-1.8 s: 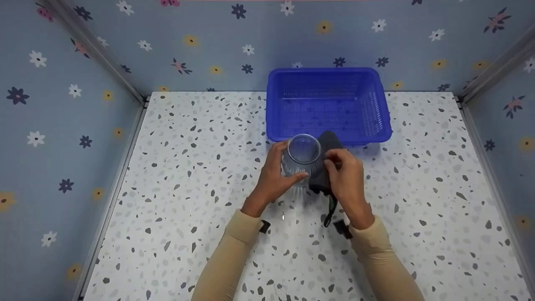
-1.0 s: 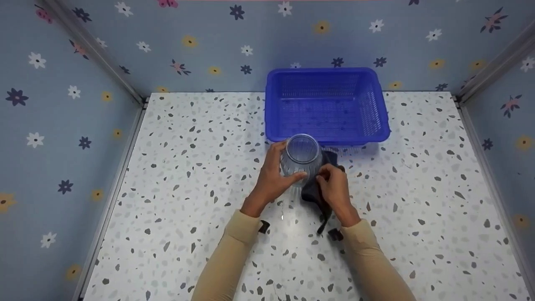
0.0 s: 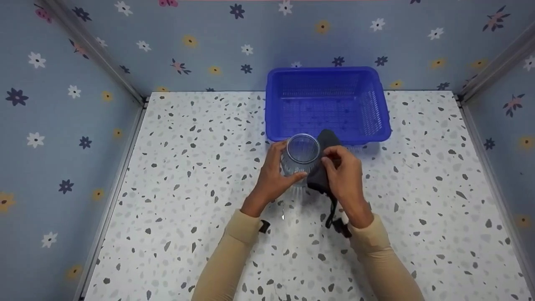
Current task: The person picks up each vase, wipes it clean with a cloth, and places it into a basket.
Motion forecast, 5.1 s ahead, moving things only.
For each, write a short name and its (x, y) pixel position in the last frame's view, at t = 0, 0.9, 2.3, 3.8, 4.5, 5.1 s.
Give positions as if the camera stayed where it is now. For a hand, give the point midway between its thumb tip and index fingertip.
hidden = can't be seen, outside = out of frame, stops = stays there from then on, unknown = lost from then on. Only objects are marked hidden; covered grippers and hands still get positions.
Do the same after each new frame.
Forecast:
dark gray cloth: (323, 165) (322, 170) (321, 171) (320, 181) (320, 184) (321, 165)
right hand: (318, 151) (319, 157) (319, 160) (315, 167) (314, 169) (318, 152)

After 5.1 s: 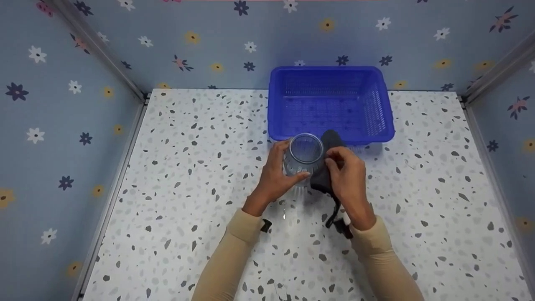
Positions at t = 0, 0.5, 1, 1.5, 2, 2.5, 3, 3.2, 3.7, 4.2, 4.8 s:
dark gray cloth: (324, 165) (325, 165) (324, 170) (321, 185) (322, 179) (325, 166) (322, 171) stops
right hand: (322, 152) (320, 153) (322, 160) (315, 171) (319, 165) (321, 154) (320, 159) stops

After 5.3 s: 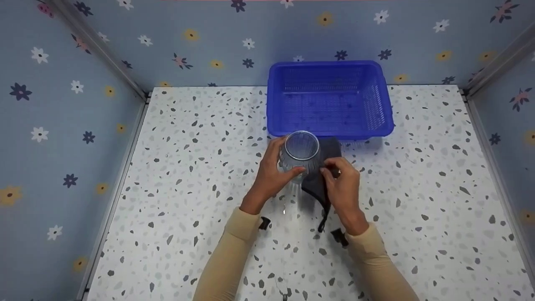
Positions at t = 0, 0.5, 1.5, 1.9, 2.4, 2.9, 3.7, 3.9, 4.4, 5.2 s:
dark gray cloth: (318, 175) (316, 187) (319, 166) (319, 165) (319, 175) (316, 186) (319, 167) (319, 165) (319, 166) (316, 185)

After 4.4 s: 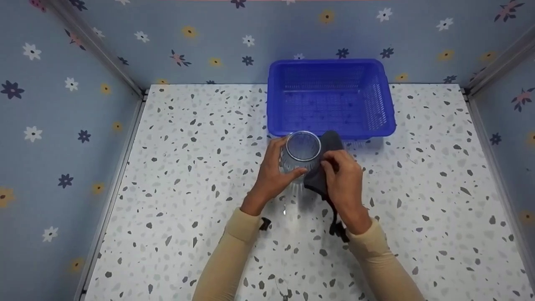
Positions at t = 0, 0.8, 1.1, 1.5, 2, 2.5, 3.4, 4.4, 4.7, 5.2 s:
dark gray cloth: (320, 166) (316, 185) (321, 177) (321, 163) (322, 163) (321, 175) (323, 168) (320, 173) (317, 182) (315, 187)
right hand: (316, 155) (312, 169) (318, 161) (317, 148) (318, 151) (318, 162) (319, 155) (318, 160) (315, 167) (311, 170)

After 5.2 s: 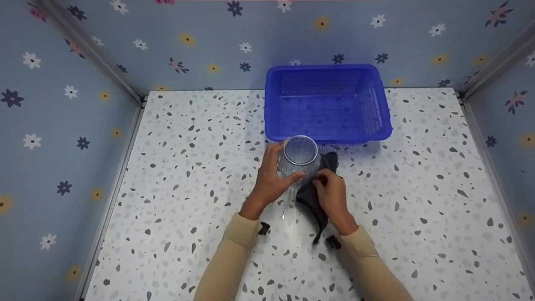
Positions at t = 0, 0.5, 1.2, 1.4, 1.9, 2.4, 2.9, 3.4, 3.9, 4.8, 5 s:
dark gray cloth: (313, 191) (318, 174) (318, 170) (318, 176) (313, 190) (318, 178) (318, 168) (319, 172) (317, 173) (317, 177) (317, 179)
right hand: (309, 174) (315, 160) (315, 158) (315, 164) (309, 174) (315, 164) (314, 157) (316, 160) (314, 159) (314, 164) (315, 167)

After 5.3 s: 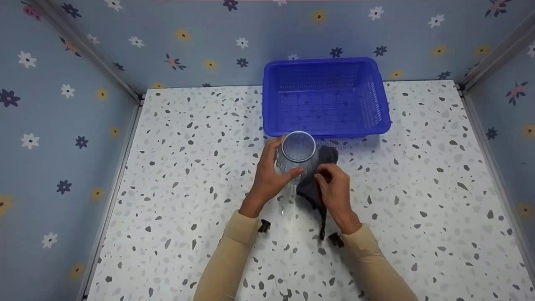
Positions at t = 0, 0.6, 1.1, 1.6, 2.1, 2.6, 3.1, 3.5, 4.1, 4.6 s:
dark gray cloth: (313, 184) (313, 184) (315, 168) (316, 170) (312, 186) (313, 185) (316, 170) (315, 167) (313, 183) (312, 187)
right hand: (311, 167) (311, 166) (311, 152) (313, 157) (309, 170) (308, 169) (312, 155) (311, 153) (310, 167) (308, 172)

